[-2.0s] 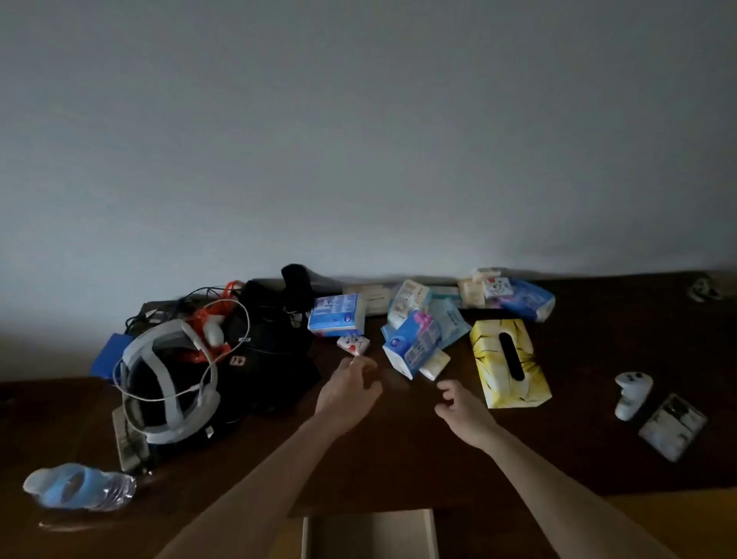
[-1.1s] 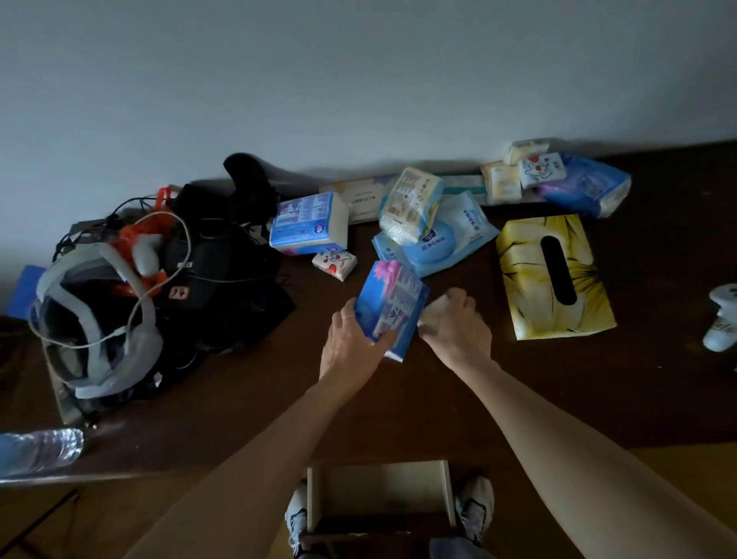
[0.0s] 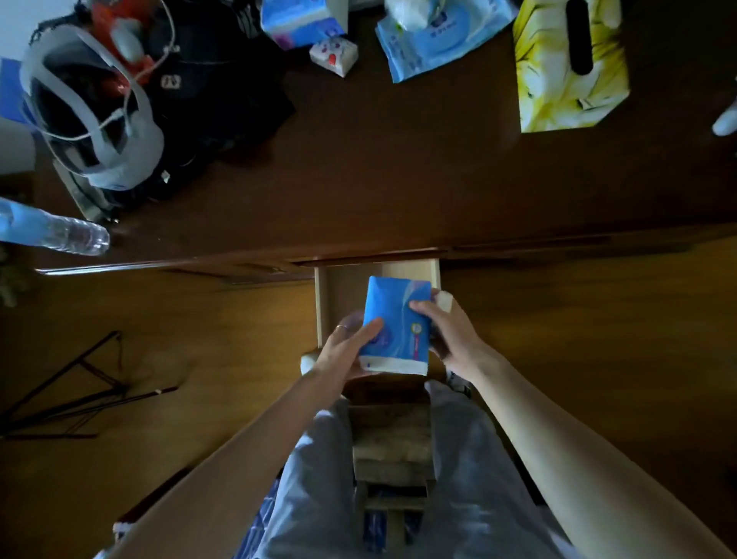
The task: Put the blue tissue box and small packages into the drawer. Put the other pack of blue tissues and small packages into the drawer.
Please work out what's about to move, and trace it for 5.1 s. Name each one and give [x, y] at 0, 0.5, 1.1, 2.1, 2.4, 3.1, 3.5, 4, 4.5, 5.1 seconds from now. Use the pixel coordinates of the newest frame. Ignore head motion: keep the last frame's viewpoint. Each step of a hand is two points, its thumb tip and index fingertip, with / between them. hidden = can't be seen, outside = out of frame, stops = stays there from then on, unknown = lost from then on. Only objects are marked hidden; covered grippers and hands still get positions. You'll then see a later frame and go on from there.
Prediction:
blue tissue pack: [397, 324] [380, 346] [369, 312] [351, 328] [340, 328] [345, 332] [346, 331] [338, 348] stops
small white tissue packet: [443, 302] [404, 340] [383, 305] [363, 319] [350, 319] [370, 321] [362, 334] stops
left hand: [380, 320]/[370, 313] [362, 347]/[361, 340] [331, 310]/[316, 294] [324, 324]/[320, 325] [321, 323]/[319, 325] [345, 329]/[347, 308] [342, 333]/[348, 306] [334, 304]/[337, 292] [312, 215]/[318, 204] [319, 65]/[305, 21]
right hand: [408, 301]/[410, 297] [382, 340]/[395, 327] [370, 309]/[379, 294] [352, 325]/[364, 302] [339, 326]/[355, 303] [369, 333]/[374, 306] [372, 330]/[367, 321] [367, 299]/[360, 293] [391, 215]/[381, 202] [334, 88]/[359, 50]

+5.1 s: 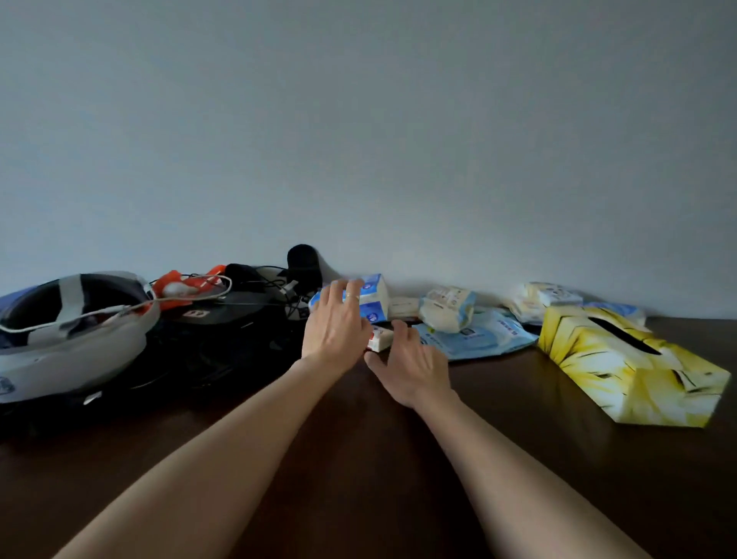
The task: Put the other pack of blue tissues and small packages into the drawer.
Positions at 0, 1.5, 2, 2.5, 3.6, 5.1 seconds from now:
blue tissue pack: [363, 299] outside outside outside outside outside
small red-and-white patterned packet: [380, 339] outside outside outside outside outside
left hand: [360, 321]/[357, 286] outside outside outside outside outside
right hand: [369, 347]/[398, 326] outside outside outside outside outside

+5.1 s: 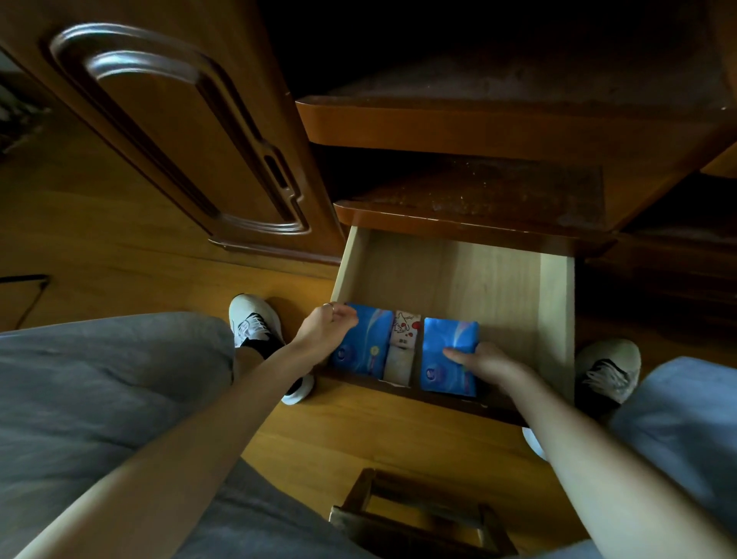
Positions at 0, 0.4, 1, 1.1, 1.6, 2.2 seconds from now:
blue tissue pack: [449, 356] [440, 356] [448, 290] [420, 279] [377, 277] [377, 277]
left hand: [353, 315]/[356, 312] [369, 344]/[365, 323] [361, 341]/[361, 309] [350, 338]/[347, 291] [331, 332]/[336, 293] [332, 334]/[336, 293]
right hand: [442, 351]/[450, 354] [436, 355]/[446, 358] [441, 294]/[451, 299] [414, 280]/[428, 287] [380, 281]/[407, 254] [384, 292]/[407, 264]

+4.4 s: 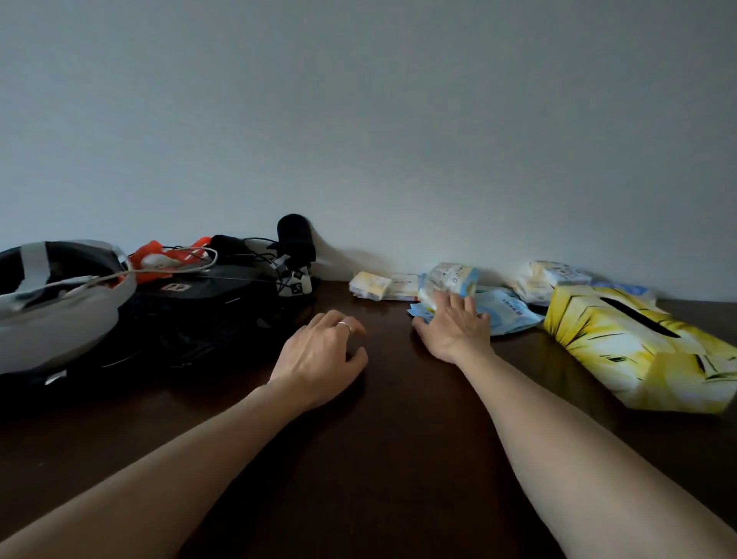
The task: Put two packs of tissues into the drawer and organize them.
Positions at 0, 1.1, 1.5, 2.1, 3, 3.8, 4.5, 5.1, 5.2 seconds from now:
cream and light-blue tissue pack: [450, 284] [432, 301] [430, 356] outside outside outside outside outside outside
small white tissue packet: [370, 285] [372, 342] [367, 408] outside outside outside outside outside outside
light-blue wet wipes pack: [489, 311] [490, 318] [515, 403] outside hidden hidden hidden hidden hidden
beige wet wipes pack: [398, 287] [366, 307] [359, 401] outside hidden hidden hidden hidden hidden
left hand: [365, 344]/[363, 331] [386, 342]/[373, 333] [398, 440]/[360, 439] outside outside outside outside outside outside
right hand: [416, 315]/[438, 295] [433, 334]/[442, 323] [444, 411]/[457, 413] outside outside outside outside outside outside

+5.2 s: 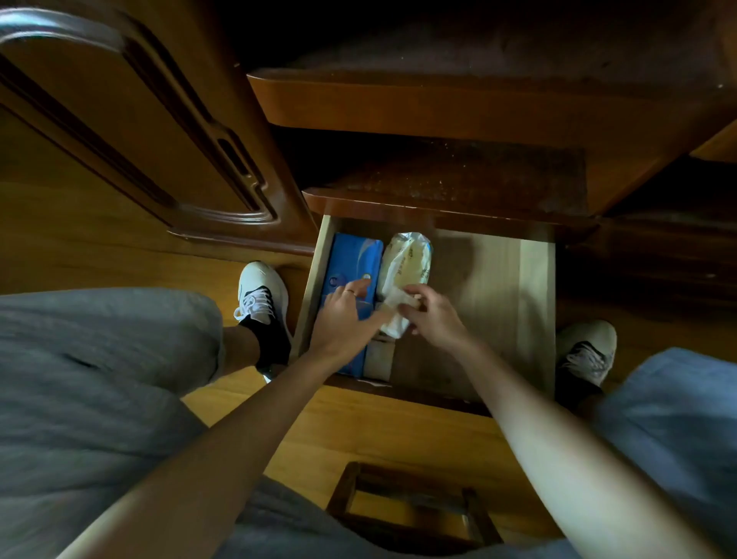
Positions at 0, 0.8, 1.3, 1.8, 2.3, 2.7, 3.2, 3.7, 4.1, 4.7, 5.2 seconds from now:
small red-and-white patterned packet: [386, 320] [386, 320] [386, 320] [386, 320] [386, 320] [385, 313] [384, 337] stops
cream and light-blue tissue pack: [407, 264] [407, 264] [407, 264] [407, 264] [407, 264] [407, 264] [407, 264] [406, 256] [399, 279] [401, 295] [401, 295]
small white tissue packet: [397, 312] [393, 360] [413, 352] [389, 360] [383, 365] stops
left hand: [388, 308]/[368, 282] [349, 324]/[348, 305] [353, 326]/[352, 308] [353, 326]/[351, 309] [353, 325]/[351, 308] [350, 325]/[348, 307] [359, 320]/[358, 303] [358, 328]/[356, 306] [358, 322]/[355, 302] [365, 310]/[361, 293] outside
right hand: [399, 304]/[401, 289] [394, 357]/[391, 347] [414, 343]/[419, 349] [398, 365]/[405, 349] [389, 359]/[399, 357] [393, 323]/[392, 295] [393, 341]/[395, 325] [409, 289]/[422, 271] [400, 318]/[400, 314] [410, 309]/[408, 294] [632, 95]/[594, 83]

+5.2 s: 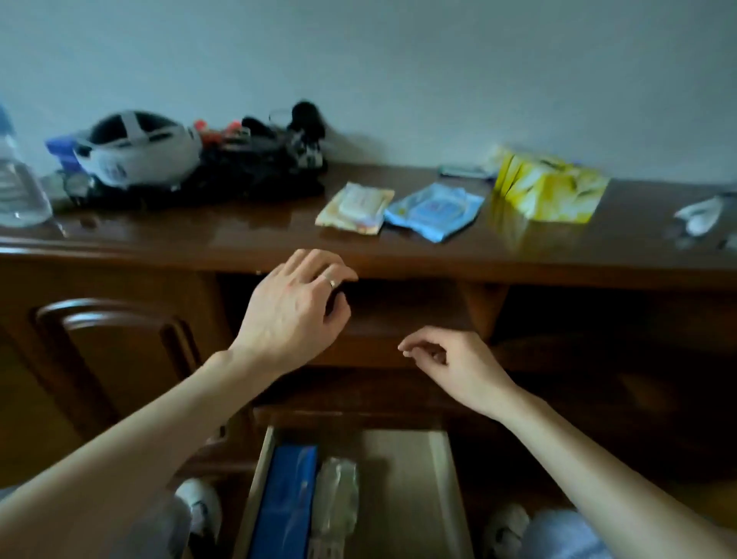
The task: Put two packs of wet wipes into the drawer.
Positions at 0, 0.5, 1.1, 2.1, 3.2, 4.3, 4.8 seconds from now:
light-blue wet wipes pack: [435, 211] [438, 187] [448, 248] [423, 384] [397, 512] [414, 523] [413, 521]
beige wet wipes pack: [356, 207] [366, 188] [344, 218] [358, 354] [307, 483] [323, 487] [317, 494]
left hand: [340, 291]/[349, 273] [385, 221]/[369, 203] [361, 265]/[355, 243] [372, 390]/[351, 333] [291, 457]/[288, 473] [317, 460]/[311, 477] [314, 467]/[308, 483]
right hand: [413, 349]/[400, 344] [413, 216]/[425, 219] [499, 266]/[498, 274] [435, 376]/[429, 358] [421, 504]/[433, 464] outside/[389, 504] [391, 552]/[422, 497]

